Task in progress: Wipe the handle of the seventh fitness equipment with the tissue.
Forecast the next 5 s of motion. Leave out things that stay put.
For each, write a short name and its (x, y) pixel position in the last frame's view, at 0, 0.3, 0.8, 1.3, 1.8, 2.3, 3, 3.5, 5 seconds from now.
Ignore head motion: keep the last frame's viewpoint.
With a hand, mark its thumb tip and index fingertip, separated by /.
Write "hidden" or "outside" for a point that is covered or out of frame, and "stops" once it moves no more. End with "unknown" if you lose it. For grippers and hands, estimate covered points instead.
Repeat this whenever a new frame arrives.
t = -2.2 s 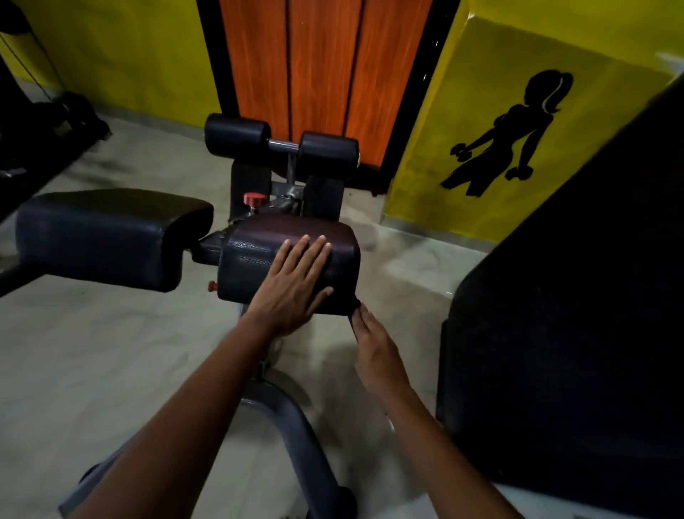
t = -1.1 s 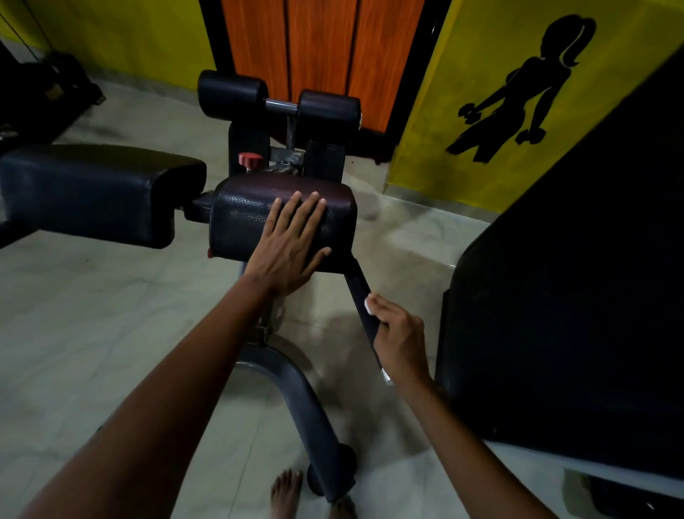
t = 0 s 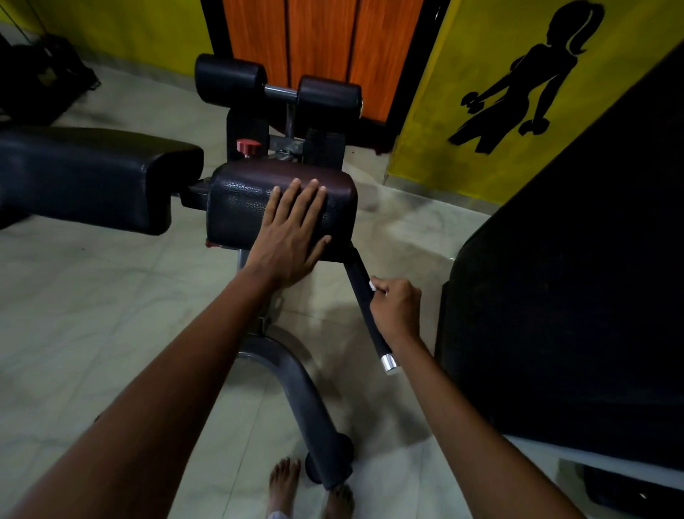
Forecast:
small white tissue: (373, 286) (359, 251) (356, 274) (357, 307) (366, 319) (372, 326) (368, 254) (377, 259) (363, 318)
right hand: (382, 286)/(375, 274) (363, 247)/(359, 239) (352, 274)/(348, 272) (365, 308)/(362, 312) (377, 315)/(368, 321) (387, 333)/(363, 330) (369, 252)/(368, 255) (363, 253)/(363, 250) (387, 321)/(377, 311)

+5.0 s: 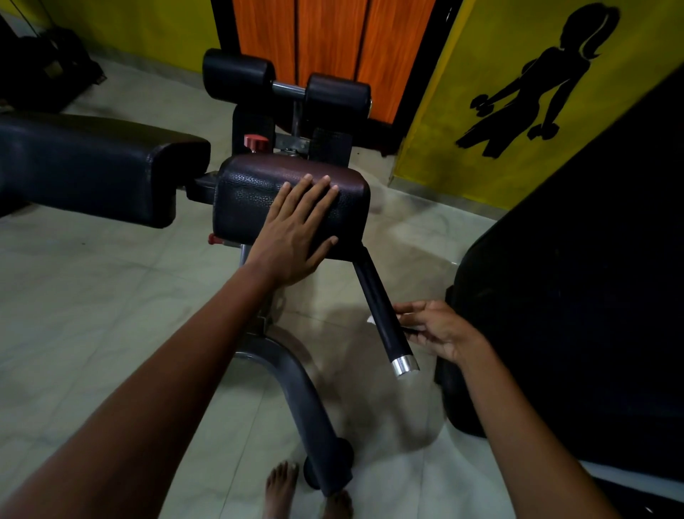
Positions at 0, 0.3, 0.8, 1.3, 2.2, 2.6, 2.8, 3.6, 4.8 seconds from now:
small white tissue: (373, 320) (419, 353) (449, 201) outside outside outside outside outside outside
left hand: (335, 237)/(330, 187) (334, 239)/(332, 185) (342, 219)/(328, 170) unknown
right hand: (397, 324)/(388, 313) (414, 351)/(404, 344) (437, 201)/(452, 205) outside outside outside outside outside/(7, 201) outside

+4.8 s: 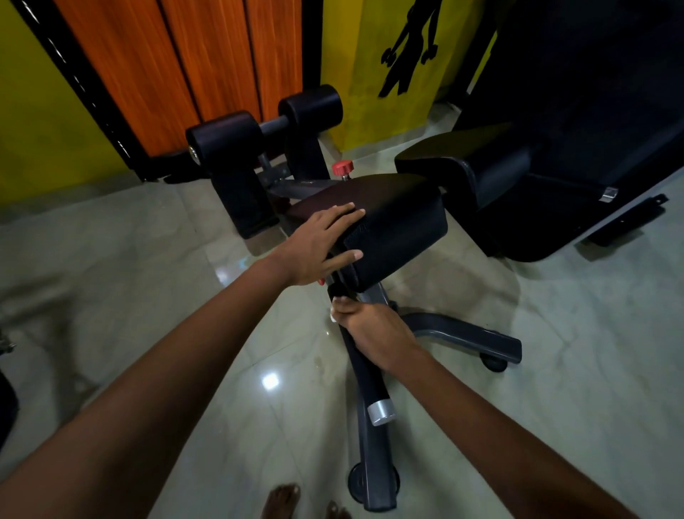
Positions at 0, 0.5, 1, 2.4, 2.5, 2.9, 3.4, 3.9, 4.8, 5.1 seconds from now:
small white tissue: (333, 315) (345, 334) (357, 351) (359, 298) (355, 299) (359, 316) (366, 327) (371, 351) (360, 312) (359, 299)
right hand: (353, 328)/(337, 312) (372, 354)/(348, 338) (375, 378)/(352, 372) (355, 304)/(351, 296) (357, 312)/(352, 299) (363, 326)/(357, 310) (370, 335)/(364, 320) (380, 361)/(371, 343) (355, 316)/(352, 307) (357, 305)/(348, 301)

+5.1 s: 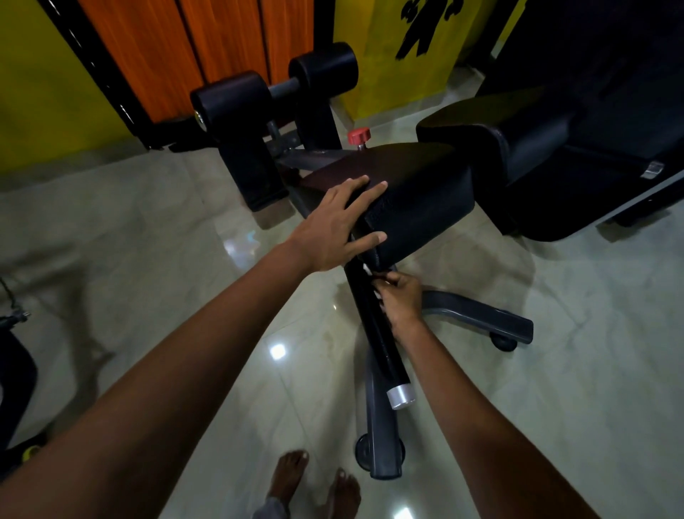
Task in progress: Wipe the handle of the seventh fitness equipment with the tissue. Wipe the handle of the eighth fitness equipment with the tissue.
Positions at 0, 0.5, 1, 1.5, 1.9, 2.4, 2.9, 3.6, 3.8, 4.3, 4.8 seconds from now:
small white tissue: (376, 277) (370, 281) (362, 285) (362, 303) (370, 328) (360, 317) (343, 274) (219, 1) outside hidden hidden
left hand: (382, 232)/(380, 180) (382, 233)/(382, 180) (381, 233)/(381, 179) (382, 234)/(380, 179) (380, 232)/(380, 178) (381, 233)/(380, 179) (369, 230)/(373, 180) outside unknown
right hand: (373, 283)/(364, 279) (362, 321)/(355, 312) (375, 312)/(367, 309) (385, 339)/(370, 333) (387, 353)/(367, 347) (379, 339)/(368, 338) (360, 285)/(342, 278) outside outside unknown

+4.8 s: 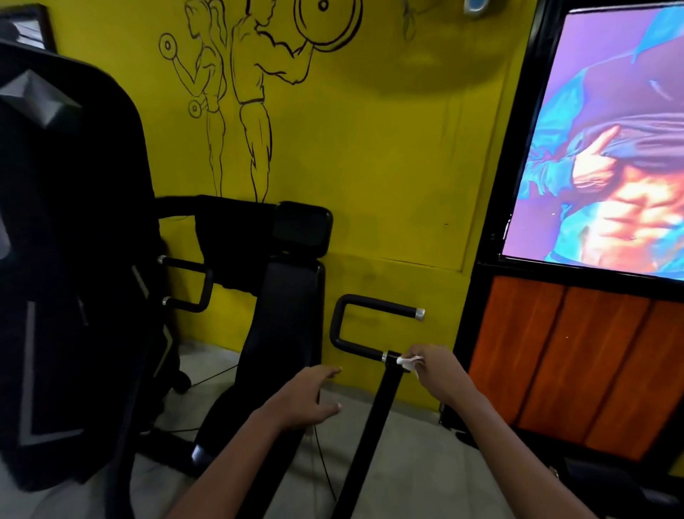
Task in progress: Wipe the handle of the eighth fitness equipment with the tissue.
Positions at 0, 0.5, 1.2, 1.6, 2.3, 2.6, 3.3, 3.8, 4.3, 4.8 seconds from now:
small white tissue: (408, 363) (378, 340) (375, 346) (373, 349) (368, 347) (358, 344) (357, 341) (377, 344) (367, 345) (364, 348)
left hand: (344, 401)/(341, 360) (332, 341)/(332, 314) (354, 308)/(359, 289) (354, 302)/(361, 292) stops
right hand: (418, 359)/(403, 360) (379, 339)/(374, 340) (384, 348)/(377, 335) (373, 369)/(366, 351) (371, 375)/(365, 354) (356, 370)/(353, 351) (347, 365)/(345, 344) (373, 375)/(367, 352) (374, 351)/(368, 347) (372, 351)/(361, 350)

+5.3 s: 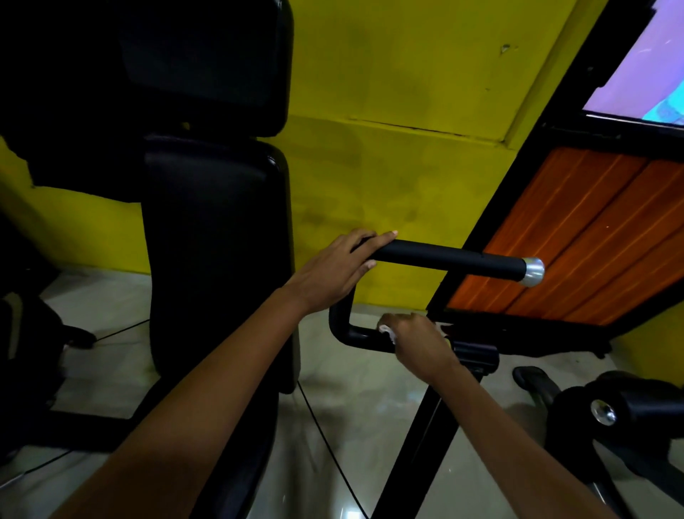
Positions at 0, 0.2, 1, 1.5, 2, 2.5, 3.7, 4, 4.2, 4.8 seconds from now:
small white tissue: (388, 333) (358, 315) (440, 348) (428, 346) (419, 350) (425, 359) (359, 334) (361, 343) (406, 354) (374, 223)
left hand: (374, 260)/(392, 227) (375, 260)/(393, 228) (375, 259)/(392, 230) (376, 258)/(393, 230) (375, 257)/(391, 230) (373, 258)/(390, 230) (375, 259)/(391, 231) (375, 258)/(391, 231) (375, 258)/(392, 230) (364, 277)/(345, 232)
right hand: (391, 332)/(378, 327) (367, 325)/(357, 322) (431, 342)/(433, 350) (422, 351)/(425, 351) (419, 363)/(419, 357) (436, 371)/(426, 362) (368, 344)/(366, 336) (376, 355)/(372, 349) (418, 366)/(416, 364) (381, 240)/(374, 225)

